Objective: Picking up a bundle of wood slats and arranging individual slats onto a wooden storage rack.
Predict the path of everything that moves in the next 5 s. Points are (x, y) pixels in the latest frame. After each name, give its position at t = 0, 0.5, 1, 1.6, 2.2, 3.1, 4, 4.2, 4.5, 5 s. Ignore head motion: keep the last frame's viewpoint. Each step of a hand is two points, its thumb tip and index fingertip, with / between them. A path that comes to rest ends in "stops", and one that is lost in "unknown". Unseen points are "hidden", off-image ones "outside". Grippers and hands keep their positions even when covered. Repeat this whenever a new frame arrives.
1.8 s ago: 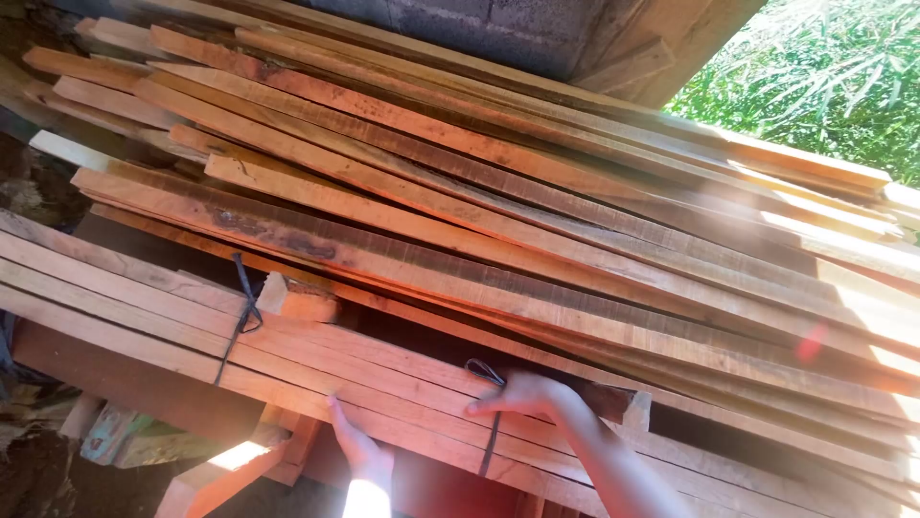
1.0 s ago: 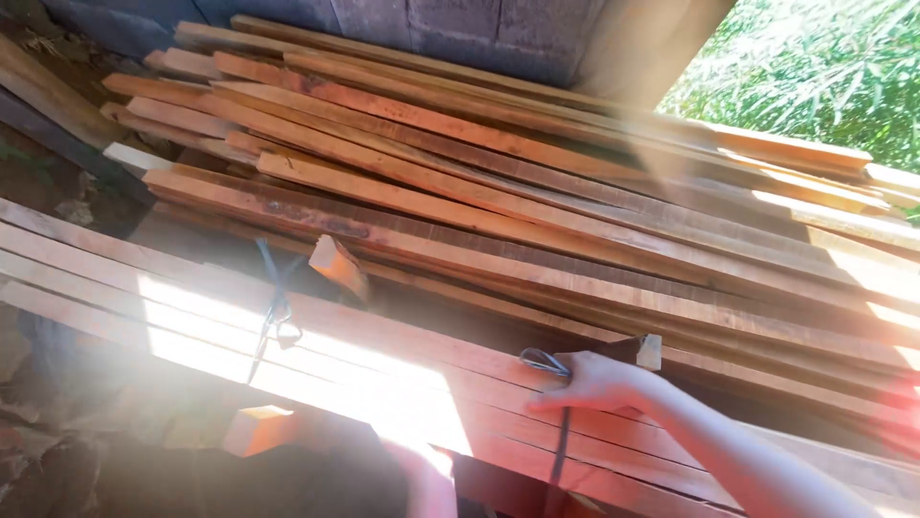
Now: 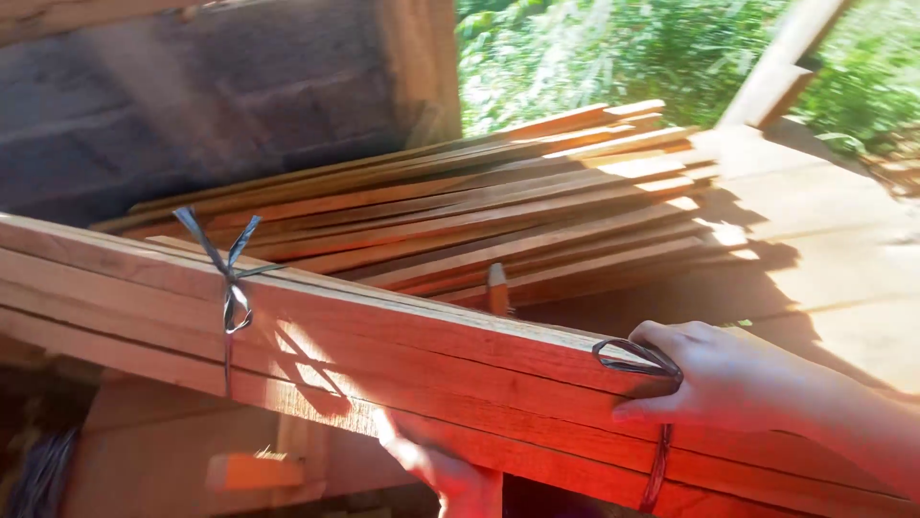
tied bundle of wood slats: (460, 388) (597, 356) (760, 351) (839, 328) (790, 294) (785, 281) (758, 295) (769, 299) (777, 286) (766, 277)
left hand: (373, 420)/(410, 370) (539, 354)/(562, 327) (743, 317)/(735, 321) (831, 292)/(817, 300) (773, 248)/(755, 269) (761, 229)/(732, 249) (729, 260)/(711, 294) (747, 262)/(728, 287) (761, 296)/(733, 300) (780, 310)/(758, 314)
right hand: (621, 413)/(636, 353) (792, 465)/(809, 418) outside outside (919, 373)/(895, 371) (852, 339)/(870, 379) (818, 356)/(830, 387) (824, 357)/(829, 388) (836, 346)/(848, 379) (825, 335)/(835, 352)

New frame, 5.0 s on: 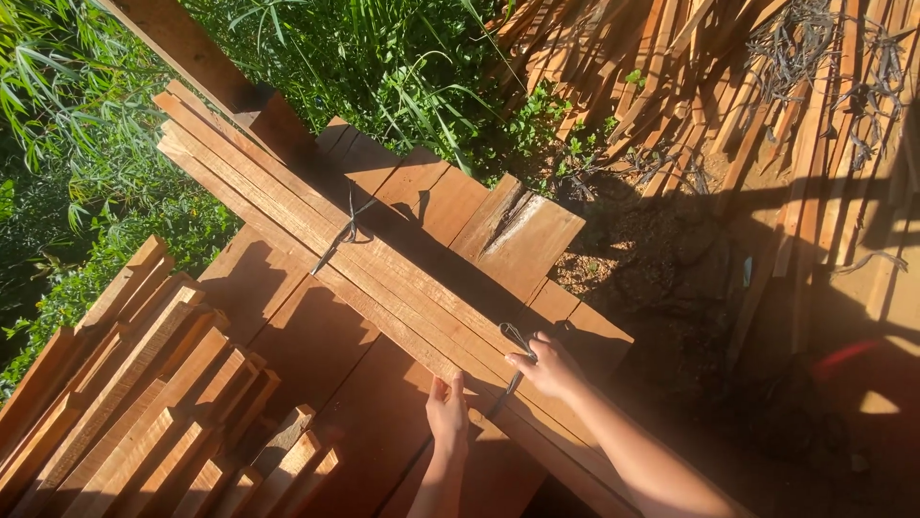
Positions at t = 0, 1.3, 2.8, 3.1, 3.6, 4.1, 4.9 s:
tied bundle of wood slats: (434, 319) (185, 296) stops
left hand: (457, 371)/(452, 370) outside outside outside outside outside outside
right hand: (507, 353)/(533, 339) (379, 510)/(386, 458) outside outside outside outside outside

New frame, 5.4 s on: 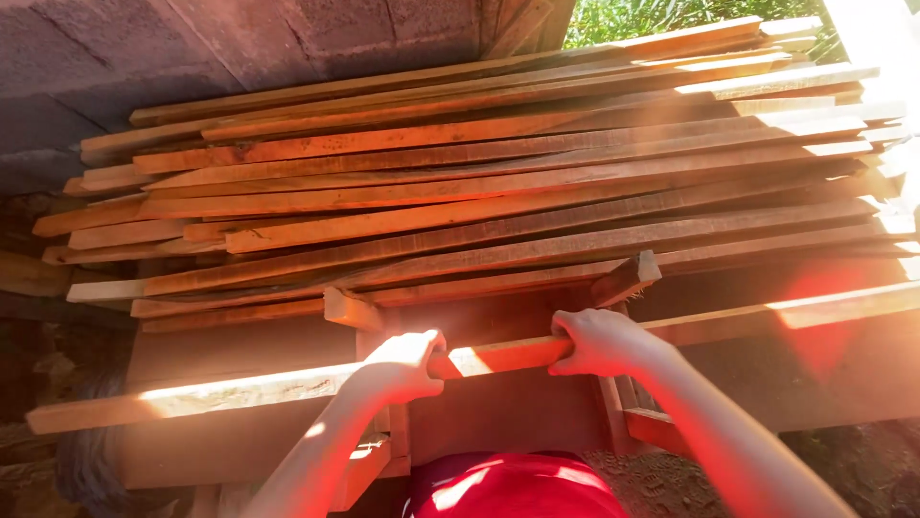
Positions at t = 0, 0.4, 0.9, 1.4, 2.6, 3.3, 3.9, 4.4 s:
wood slat with dark knots: (496, 357) (488, 333) (485, 337) (495, 351) (502, 411) stops
left hand: (435, 382)/(435, 352) (439, 346)/(440, 328) (435, 345)/(436, 328) (460, 365)/(441, 341) (465, 426)/(444, 405) (469, 423)/(453, 401) (465, 430)/(452, 404) (469, 427)/(460, 402)
right hand: (555, 374)/(565, 338) (526, 339)/(531, 323) (503, 336)/(522, 313) (516, 361)/(527, 333) (527, 423)/(540, 394) (534, 418)/(547, 388) (533, 423)/(544, 398) (531, 423)/(542, 396)

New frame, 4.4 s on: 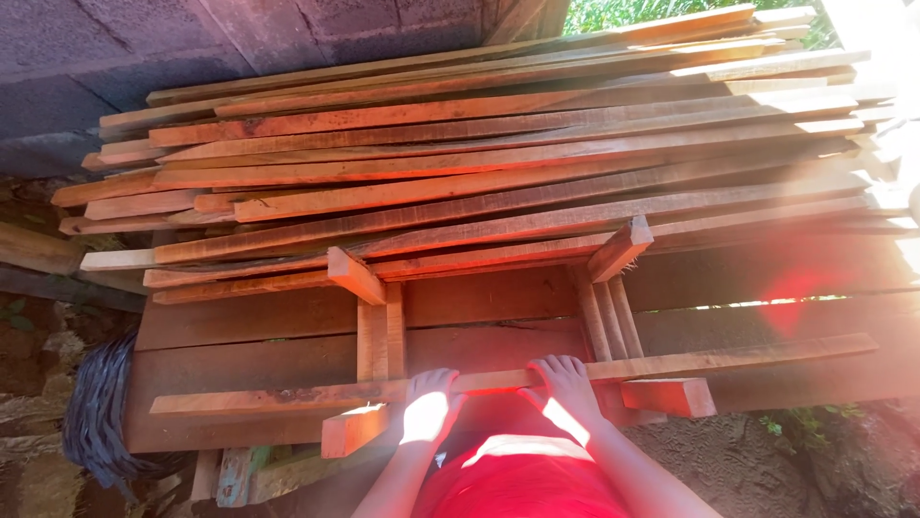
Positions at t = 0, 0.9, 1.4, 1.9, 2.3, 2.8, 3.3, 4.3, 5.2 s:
wood slat with bark edge: (500, 230) (500, 230) (500, 230) (500, 230) (491, 224) (481, 235) (499, 355) (496, 359) (490, 365)
left hand: (463, 397)/(454, 373) (467, 394)/(451, 378) (456, 383)/(447, 386) (455, 245)/(448, 232) (446, 241)/(438, 219) (422, 262)/(410, 227) (452, 374)/(450, 349) (450, 374)/(437, 356) (459, 401)/(460, 387)
right hand: (523, 390)/(533, 365) (511, 389)/(531, 373) (507, 372)/(525, 372) (509, 236)/(517, 228) (539, 225)/(549, 200) (554, 238)/(575, 207) (554, 363)/(563, 335) (532, 364)/(546, 340) (508, 372)/(525, 353)

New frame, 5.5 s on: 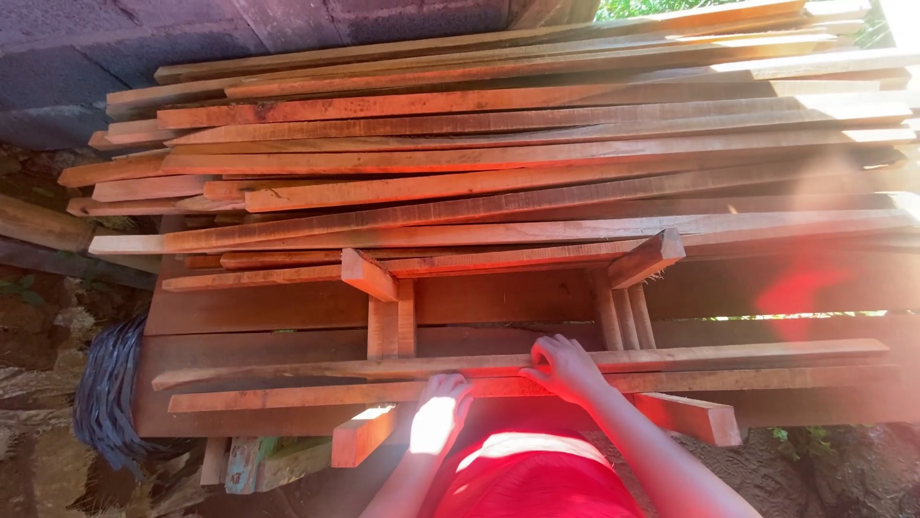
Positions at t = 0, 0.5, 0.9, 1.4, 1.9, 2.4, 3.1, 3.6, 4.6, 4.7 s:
long pale wood slat: (525, 233) (525, 233) (525, 233) (525, 233) (525, 233) (525, 233) (525, 233) (525, 233) (512, 212) (513, 220)
left hand: (469, 400)/(469, 389) (469, 397)/(469, 386) (470, 397)/(471, 386) (469, 397)/(470, 386) (470, 399)/(472, 387) (471, 398)/(471, 388) (482, 393)/(479, 355) (473, 269)/(455, 248) (451, 216)/(446, 198) (468, 218)/(449, 205)
right hand: (525, 373)/(542, 361) (521, 372)/(528, 353) (503, 374)/(521, 353) (511, 376)/(526, 356) (509, 376)/(528, 354) (514, 367)/(526, 351) (509, 368)/(522, 350) (525, 270)/(530, 251) (537, 207)/(546, 190) (535, 211)/(548, 196)

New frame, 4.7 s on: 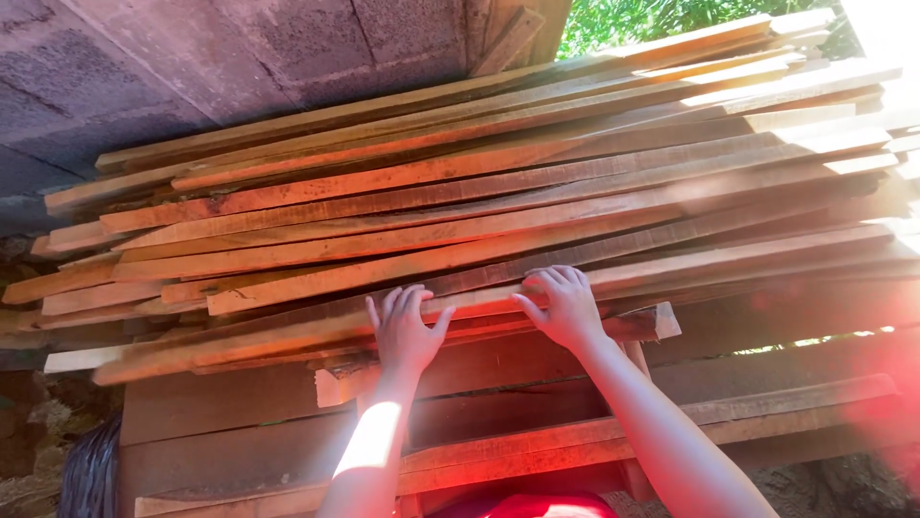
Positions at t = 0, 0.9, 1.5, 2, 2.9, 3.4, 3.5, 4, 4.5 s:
long pale wood slat: (496, 299) (487, 245) (482, 192) stops
shorter orange wood slat: (503, 245) (503, 245) (503, 245) (499, 253) (505, 410) (510, 395) (511, 385) (513, 384) (518, 427)
left hand: (448, 309)/(426, 297) (447, 265)/(423, 244) (422, 214)/(403, 199) (464, 274)/(437, 254) (450, 439)/(441, 412) (463, 416)/(445, 389) (460, 408)/(442, 381) (486, 463)/(471, 432) (490, 493)/(484, 460)
right hand: (518, 297)/(529, 280) (520, 248)/(538, 218) (525, 210)/(535, 178) (513, 263)/(537, 226) (557, 432)/(573, 392) (512, 414)/(517, 389) (508, 402)/(513, 378) (485, 399)/(493, 374) (500, 441)/(504, 415)

